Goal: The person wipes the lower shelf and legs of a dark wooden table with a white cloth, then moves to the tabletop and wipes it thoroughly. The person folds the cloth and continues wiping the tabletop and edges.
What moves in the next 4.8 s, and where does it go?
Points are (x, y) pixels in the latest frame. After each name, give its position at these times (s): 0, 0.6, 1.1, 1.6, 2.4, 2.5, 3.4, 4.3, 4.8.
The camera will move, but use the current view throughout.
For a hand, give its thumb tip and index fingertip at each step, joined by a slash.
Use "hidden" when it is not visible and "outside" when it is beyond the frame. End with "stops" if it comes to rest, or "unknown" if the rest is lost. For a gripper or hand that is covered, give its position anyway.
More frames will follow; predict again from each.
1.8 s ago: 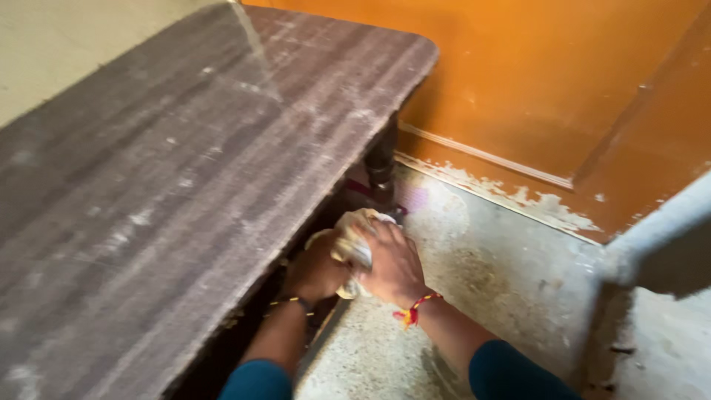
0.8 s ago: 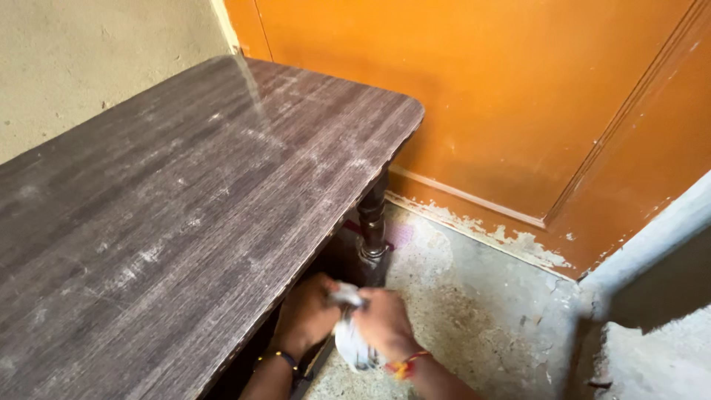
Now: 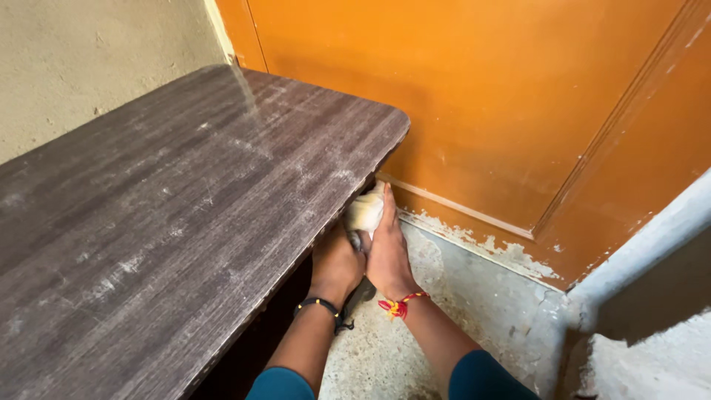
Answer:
white cloth: (366, 212) (428, 207) (421, 60) outside outside outside outside outside outside
left hand: (364, 229)/(350, 213) (400, 195)/(393, 189) (305, 14)/outside unknown
right hand: (364, 233)/(393, 186) (428, 196)/(415, 149) (465, 9)/outside outside outside outside outside outside outside

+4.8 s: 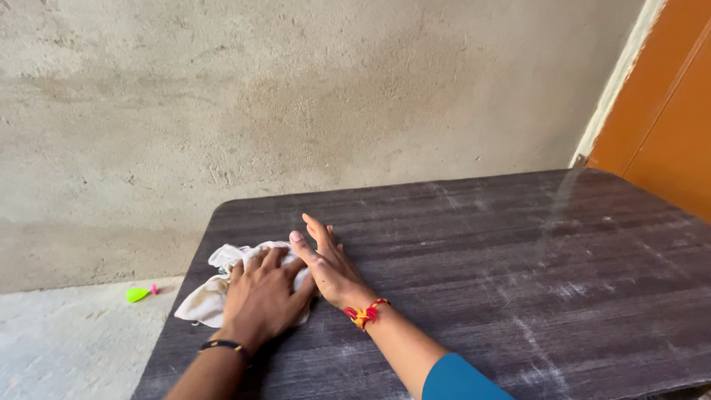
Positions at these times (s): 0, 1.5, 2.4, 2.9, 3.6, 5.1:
white cloth: (247, 280) (249, 287) (232, 273) (214, 278) (240, 262) (267, 249)
left hand: (314, 278)/(305, 260) (301, 268)/(286, 246) (256, 243)/(233, 238) (201, 266)/(209, 269) (241, 253)/(256, 240) (279, 250)/(289, 241)
right hand: (295, 235)/(306, 216) (293, 251)/(300, 251) (292, 253)/(301, 248) (248, 261)/(261, 247) (248, 280)/(253, 255) (253, 279)/(255, 249)

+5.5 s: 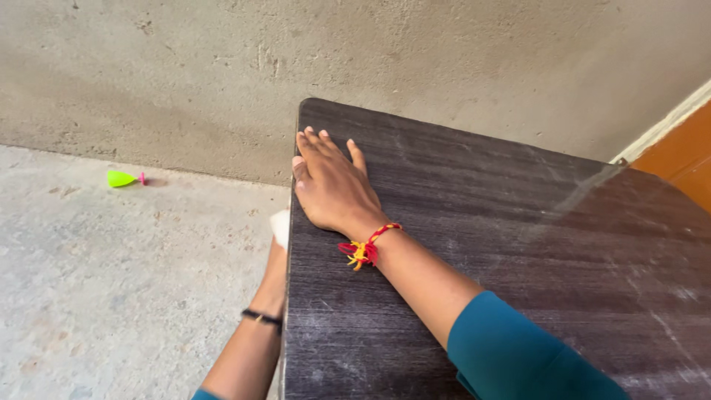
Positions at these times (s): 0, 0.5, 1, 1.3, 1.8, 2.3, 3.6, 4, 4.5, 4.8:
white cloth: (281, 228) (291, 142) (277, 227) (273, 173) (260, 221) (249, 260) (244, 193) (211, 293) (210, 297) (203, 286)
left hand: (315, 200)/(321, 187) (308, 137)/(317, 136) (280, 207)/(306, 208) (263, 159)/(295, 153) (257, 184)/(285, 182) (252, 213)/(288, 207) (256, 175)/(268, 176) (222, 212)/(233, 225) (228, 218)/(243, 228) (219, 215)/(225, 220)
right hand: (300, 164)/(305, 134) (303, 160)/(306, 132) (290, 149)/(297, 149) (264, 184)/(292, 154) (259, 168)/(289, 142) (268, 168)/(281, 157) (268, 163)/(271, 160) (266, 167)/(264, 183) (208, 237)/(232, 187) (262, 398)/(233, 218)

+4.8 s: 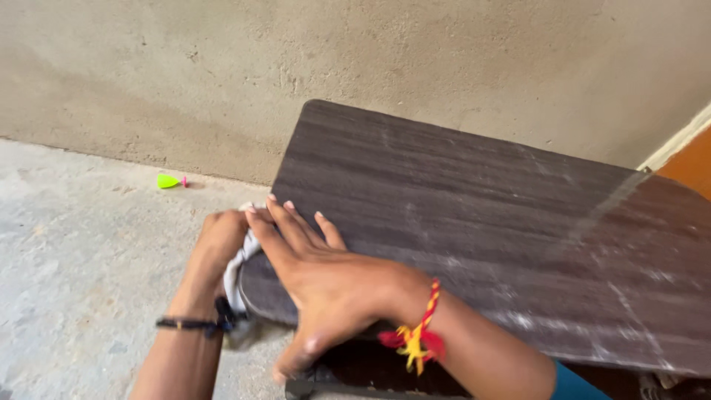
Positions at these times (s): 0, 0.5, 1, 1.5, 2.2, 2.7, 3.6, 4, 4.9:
white cloth: (238, 272) (234, 222) (256, 243) (299, 234) (377, 299) (465, 302) (415, 339) (306, 280) (462, 308)
left hand: (254, 211)/(259, 217) (254, 159)/(276, 163) (198, 234)/(218, 204) (307, 245)/(323, 229) (352, 245)/(370, 248) (356, 274)/(392, 230) (356, 263)/(400, 243) (295, 256)/(326, 249) (345, 253)/(330, 244)
right hand: (285, 354)/(269, 207) (259, 257)/(257, 157) (227, 206)/(232, 166) (263, 247)/(270, 215) (375, 247)/(366, 220) (361, 304)/(368, 223) (372, 306)/(367, 237) (382, 302)/(385, 270) (495, 289)/(468, 285)

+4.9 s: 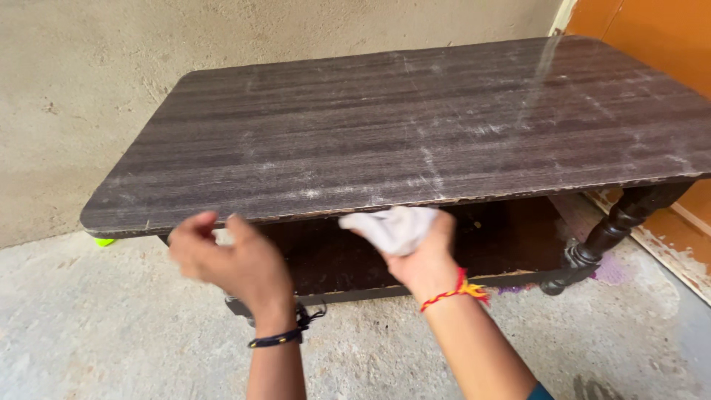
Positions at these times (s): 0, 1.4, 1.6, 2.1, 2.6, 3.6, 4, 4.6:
white cloth: (394, 228) (407, 240) (431, 236) (486, 243) (511, 220) (605, 225) (709, 218) (691, 207)
left hand: (238, 223)/(216, 220) (378, 184)/(372, 170) (376, 184)/(372, 170) (445, 162)/(429, 165) (444, 163)/(426, 150) (607, 181)/(585, 159) (610, 180)/(601, 157) (618, 178)/(591, 156)
right hand: (417, 198)/(391, 205) (421, 224)/(405, 211) (451, 221)/(439, 203) (517, 230)/(499, 209) (526, 212)/(526, 201) (605, 191)/(600, 190) outside/(691, 213) outside/(704, 180)

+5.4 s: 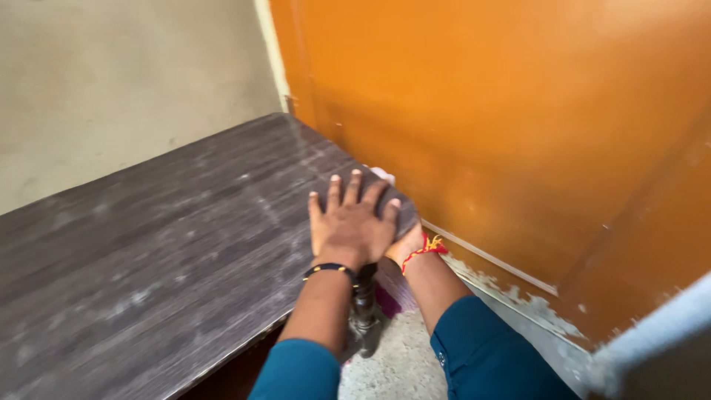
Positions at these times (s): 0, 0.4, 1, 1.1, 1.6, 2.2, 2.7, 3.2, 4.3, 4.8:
white cloth: (382, 176) (400, 214) (372, 173) (375, 186) (354, 164) (348, 163) (339, 150) (317, 160) (316, 126) (281, 100)
left hand: (395, 203)/(383, 179) (379, 205)/(365, 179) (390, 170)/(359, 148) (370, 158)/(344, 140) (374, 174)/(352, 145) (339, 162)/(327, 148) (337, 163)/(314, 140) (296, 161)/(274, 144) (315, 145)/(279, 127) (300, 161)/(280, 139)
right hand: (401, 190)/(376, 173) (406, 196)/(391, 195) (384, 179)/(361, 180) (378, 182)/(363, 184) (321, 172)/(304, 173) (357, 167)/(342, 167) (339, 176)/(323, 174) (313, 174)/(320, 132) (302, 133)/(326, 120) (270, 115)/(312, 100)

